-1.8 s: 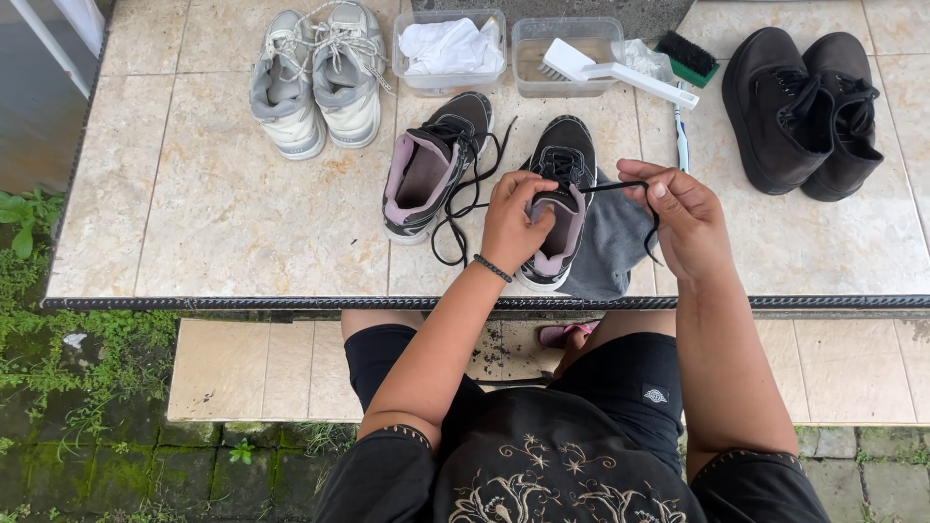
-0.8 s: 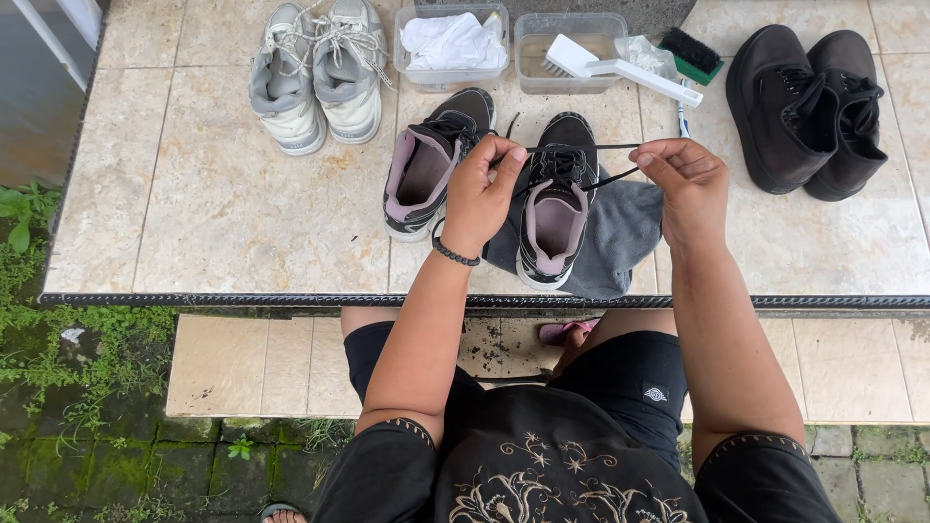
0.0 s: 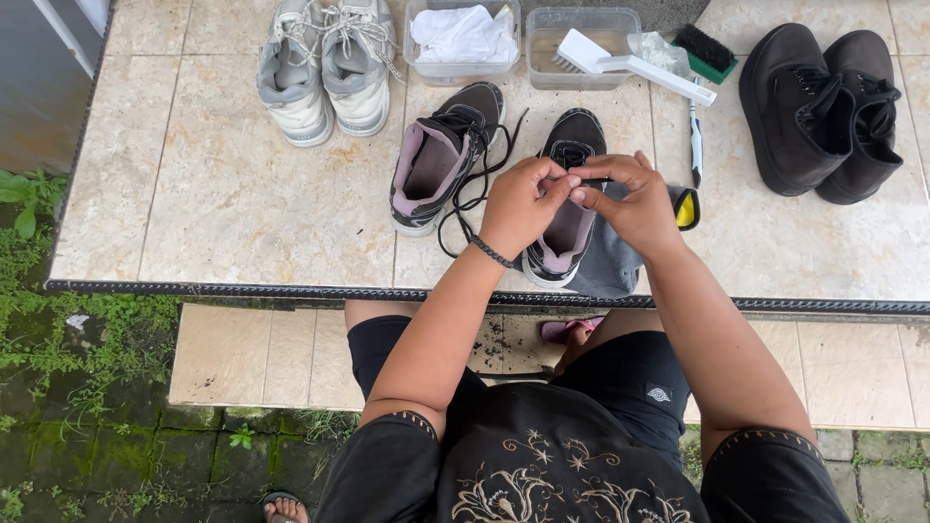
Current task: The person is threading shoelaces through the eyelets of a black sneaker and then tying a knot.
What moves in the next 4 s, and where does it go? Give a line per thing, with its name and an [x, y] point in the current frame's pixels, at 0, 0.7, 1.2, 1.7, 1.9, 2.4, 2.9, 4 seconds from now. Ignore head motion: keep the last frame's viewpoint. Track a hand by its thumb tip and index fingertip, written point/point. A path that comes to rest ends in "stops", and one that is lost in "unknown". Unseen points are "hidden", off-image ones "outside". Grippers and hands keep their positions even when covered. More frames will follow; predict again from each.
black shoelace: [584, 177] [575, 187] [577, 183] [603, 171] [580, 169] [566, 179] stops
left hand: [572, 178]/[567, 180] [533, 187]/[541, 174] [542, 189]/[543, 183] [548, 196]/[543, 185] [547, 194]/[543, 186] [539, 190]/[542, 187] stops
right hand: [568, 193]/[576, 173] [573, 210]/[576, 211] [583, 195]/[584, 195] [609, 146]/[614, 135] [577, 175]/[582, 160] [559, 198]/[558, 188] stops

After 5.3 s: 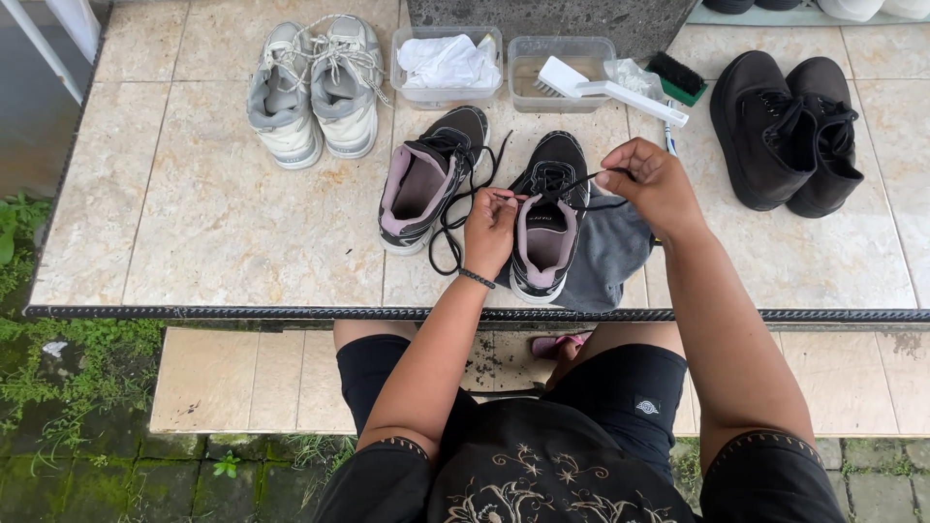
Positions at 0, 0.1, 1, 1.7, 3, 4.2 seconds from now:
black shoelace: [584, 183] [595, 179] [550, 187] [519, 198] [509, 196] [511, 196]
left hand: [512, 197]/[513, 195] [510, 199]/[512, 195] [504, 203]/[494, 196] [521, 206]/[521, 199] [513, 208]/[519, 198] [499, 204]/[504, 203]
right hand: [595, 178]/[603, 162] [614, 171]/[627, 151] [568, 212]/[594, 184] [546, 246]/[557, 211] [555, 215]/[573, 178] [558, 214]/[565, 197]

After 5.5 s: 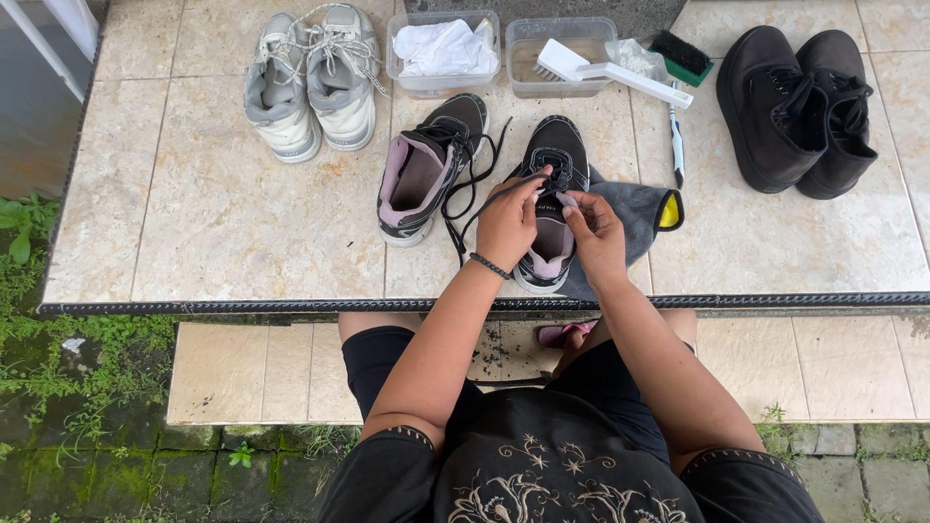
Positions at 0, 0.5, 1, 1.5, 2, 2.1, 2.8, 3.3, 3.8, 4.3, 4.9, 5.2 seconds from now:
black shoelace: [523, 179] [528, 190] [528, 191] [527, 187] [554, 176] [553, 174] [534, 131] [548, 125] [556, 116] [545, 107] [524, 113] [519, 162]
left hand: [532, 197]/[549, 170] [555, 203]/[550, 175] [538, 193]/[535, 189] [517, 192]/[518, 201] [562, 192]/[561, 175] [561, 186]/[555, 168] [549, 134]/[548, 137] [552, 135]/[555, 135] [563, 127]/[565, 128] [541, 96]/[549, 108] [507, 44]/[519, 45] [479, 34]/[490, 37]
right hand: [561, 207]/[565, 193] [556, 180]/[554, 180] [565, 179]/[560, 184] [568, 177]/[562, 182] [553, 184]/[555, 178] [553, 186]/[556, 175] [546, 189]/[553, 185] [537, 171]/[540, 156] [546, 151]/[539, 152] [550, 164]/[548, 166] [545, 178]/[545, 180] [548, 199]/[562, 164]

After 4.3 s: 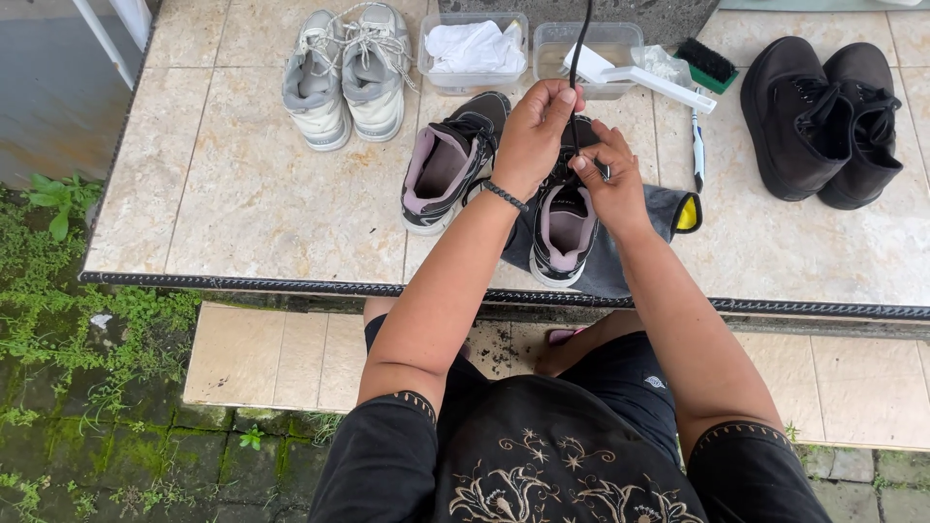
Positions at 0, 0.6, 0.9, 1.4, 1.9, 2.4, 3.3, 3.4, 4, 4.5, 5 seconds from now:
black shoelace: [574, 102] [553, 105] [547, 152] [568, 172] [571, 183] [576, 187] [574, 182] [574, 181] [589, 188] [611, 185] [624, 186]
left hand: [570, 91]/[577, 103] [542, 38]/[553, 40] [516, 26]/[525, 30] [569, 180]/[564, 191] [588, 199]/[576, 200] [589, 205]/[579, 203] [586, 203]/[578, 205] [585, 203]/[579, 206] [598, 212]/[588, 191] stops
right hand: [575, 161]/[572, 162] [568, 176]/[568, 178] [571, 195]/[586, 162] [590, 199]/[592, 199] [596, 200]/[594, 197] [596, 202]/[593, 197] [596, 206]/[592, 200] [596, 204]/[592, 200] [600, 195]/[596, 199] stops

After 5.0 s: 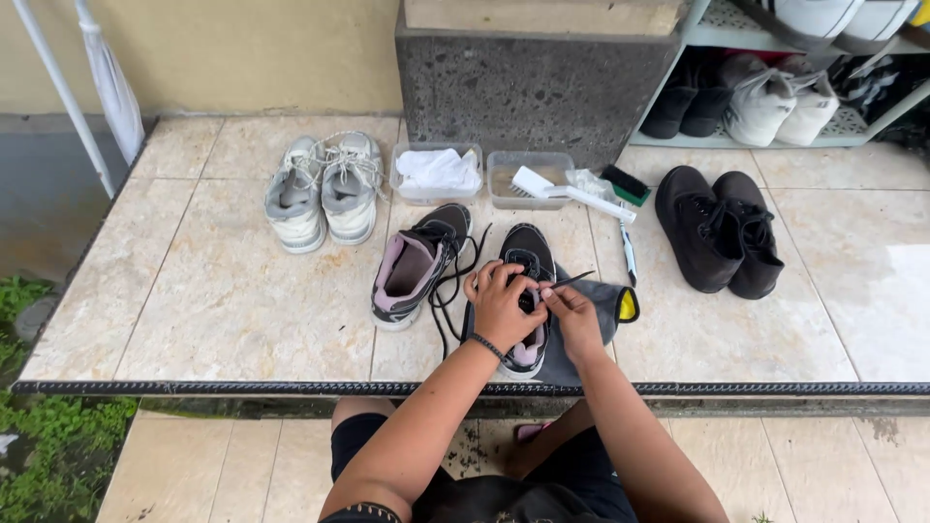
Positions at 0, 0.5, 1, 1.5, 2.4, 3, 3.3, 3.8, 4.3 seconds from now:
black shoelace: [562, 282] [541, 286] [555, 283] [567, 275] [568, 278] [557, 279] [560, 276] [545, 284] [549, 282]
left hand: [538, 304]/[531, 290] [535, 307]/[526, 292] [534, 306]/[523, 288] [531, 305]/[521, 287] [531, 305]/[521, 288] [531, 306]/[522, 288] [534, 307]/[524, 287] [501, 294]/[500, 287] [489, 292]/[487, 292]

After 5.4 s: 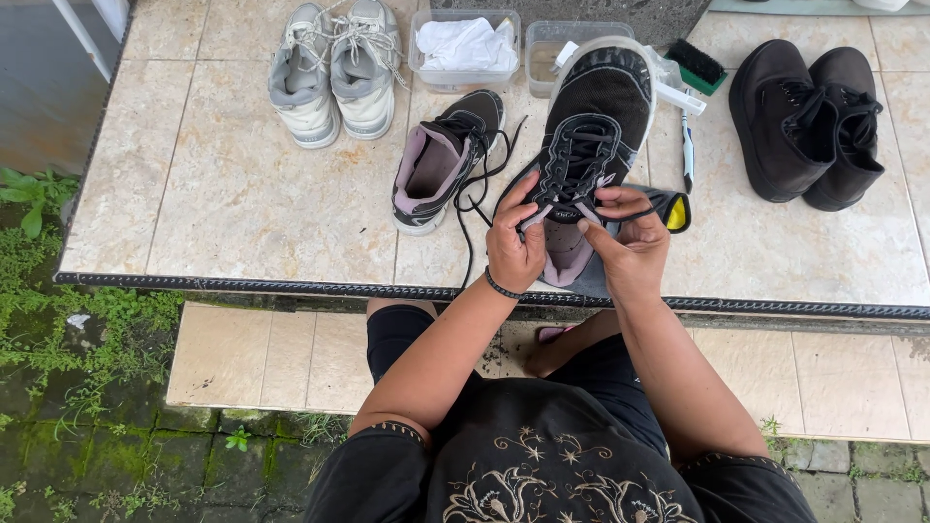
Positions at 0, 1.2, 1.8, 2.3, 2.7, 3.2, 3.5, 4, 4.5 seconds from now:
left hand: [539, 215]/[537, 209] [560, 201]/[563, 180] [587, 224]/[568, 168] [586, 196]/[562, 164] [585, 200]/[569, 167] [576, 192]/[563, 166] [569, 186]/[551, 158] stops
right hand: [573, 221]/[601, 213] [593, 196]/[608, 169] [596, 181]/[606, 176] [585, 195]/[594, 188] [591, 181]/[598, 169] [591, 184]/[596, 181] [608, 173]/[617, 166] [600, 172]/[599, 179] [591, 188]/[593, 172]

